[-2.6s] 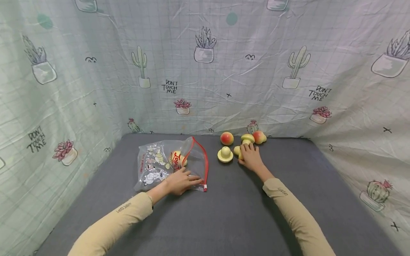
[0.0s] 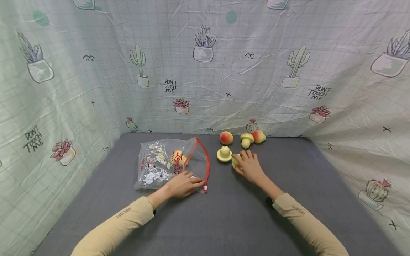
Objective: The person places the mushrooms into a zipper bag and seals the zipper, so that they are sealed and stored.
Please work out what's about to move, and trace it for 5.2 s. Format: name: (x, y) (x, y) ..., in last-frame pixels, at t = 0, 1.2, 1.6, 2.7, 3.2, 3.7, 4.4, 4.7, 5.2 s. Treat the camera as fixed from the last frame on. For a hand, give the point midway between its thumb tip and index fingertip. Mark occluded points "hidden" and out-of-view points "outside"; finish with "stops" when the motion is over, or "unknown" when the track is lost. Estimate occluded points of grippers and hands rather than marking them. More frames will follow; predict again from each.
yellow toy mushroom with red cap: (237, 163) (219, 164) (215, 163) (205, 164) (201, 165) (199, 163) (202, 164) stops
right hand: (232, 161) (221, 165) (216, 166) (208, 165) (203, 166) (201, 165) (203, 167) (206, 170) (209, 174)

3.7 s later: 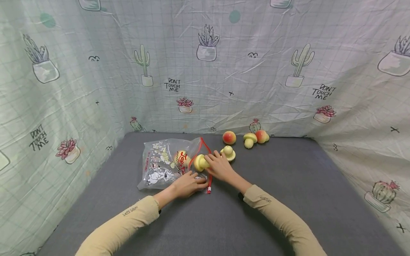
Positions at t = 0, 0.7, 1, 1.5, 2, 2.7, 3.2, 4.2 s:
yellow toy mushroom with red cap: (202, 163) (205, 164) (206, 165) (205, 166) (201, 165) (198, 165) (196, 164) (193, 161)
right hand: (204, 164) (206, 167) (209, 169) (212, 173) (211, 173) (210, 174) (208, 174) (203, 171)

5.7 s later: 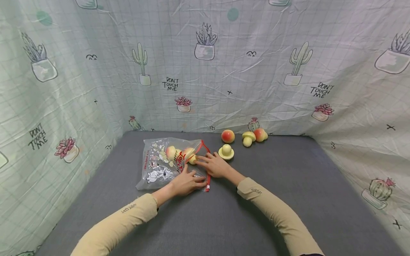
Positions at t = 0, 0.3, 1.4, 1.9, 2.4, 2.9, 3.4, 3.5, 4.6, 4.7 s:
right hand: (198, 166) (199, 166) (218, 158) (225, 150) (226, 147) (222, 147) (219, 148) (219, 149) (222, 152) (224, 154)

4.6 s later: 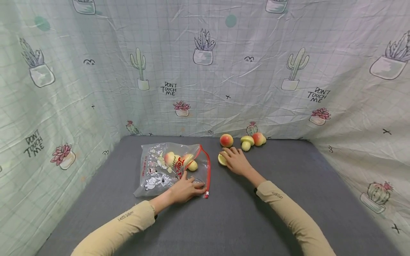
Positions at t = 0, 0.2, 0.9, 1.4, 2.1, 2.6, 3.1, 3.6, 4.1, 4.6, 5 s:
yellow toy mushroom with red cap: (224, 159) (224, 158) (228, 159) (229, 159) (228, 159) (227, 161) (220, 164) (215, 166) (211, 166) (206, 167) (204, 166)
right hand: (221, 156) (223, 158) (228, 158) (230, 159) (229, 159) (228, 161) (221, 165) (216, 166) (212, 165) (207, 167) (205, 166)

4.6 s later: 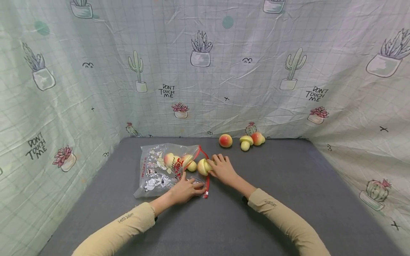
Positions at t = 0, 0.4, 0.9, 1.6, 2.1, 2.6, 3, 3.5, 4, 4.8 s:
yellow toy mushroom with red cap: (205, 167) (203, 166) (204, 168) (206, 168) (204, 168) (202, 168) (199, 167) (194, 165) (191, 165) (190, 165)
right hand: (206, 167) (204, 166) (206, 167) (215, 173) (213, 176) (210, 176) (207, 175) (202, 174) (198, 173) (198, 173)

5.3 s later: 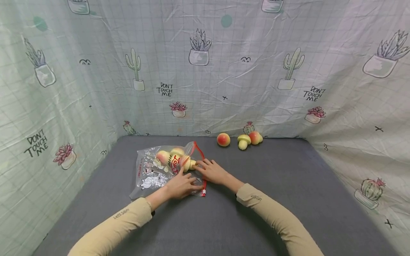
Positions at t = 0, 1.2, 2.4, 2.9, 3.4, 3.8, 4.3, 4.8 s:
right hand: (195, 172) (193, 174) (196, 173) (205, 171) (218, 162) (232, 152) (243, 142) (243, 137)

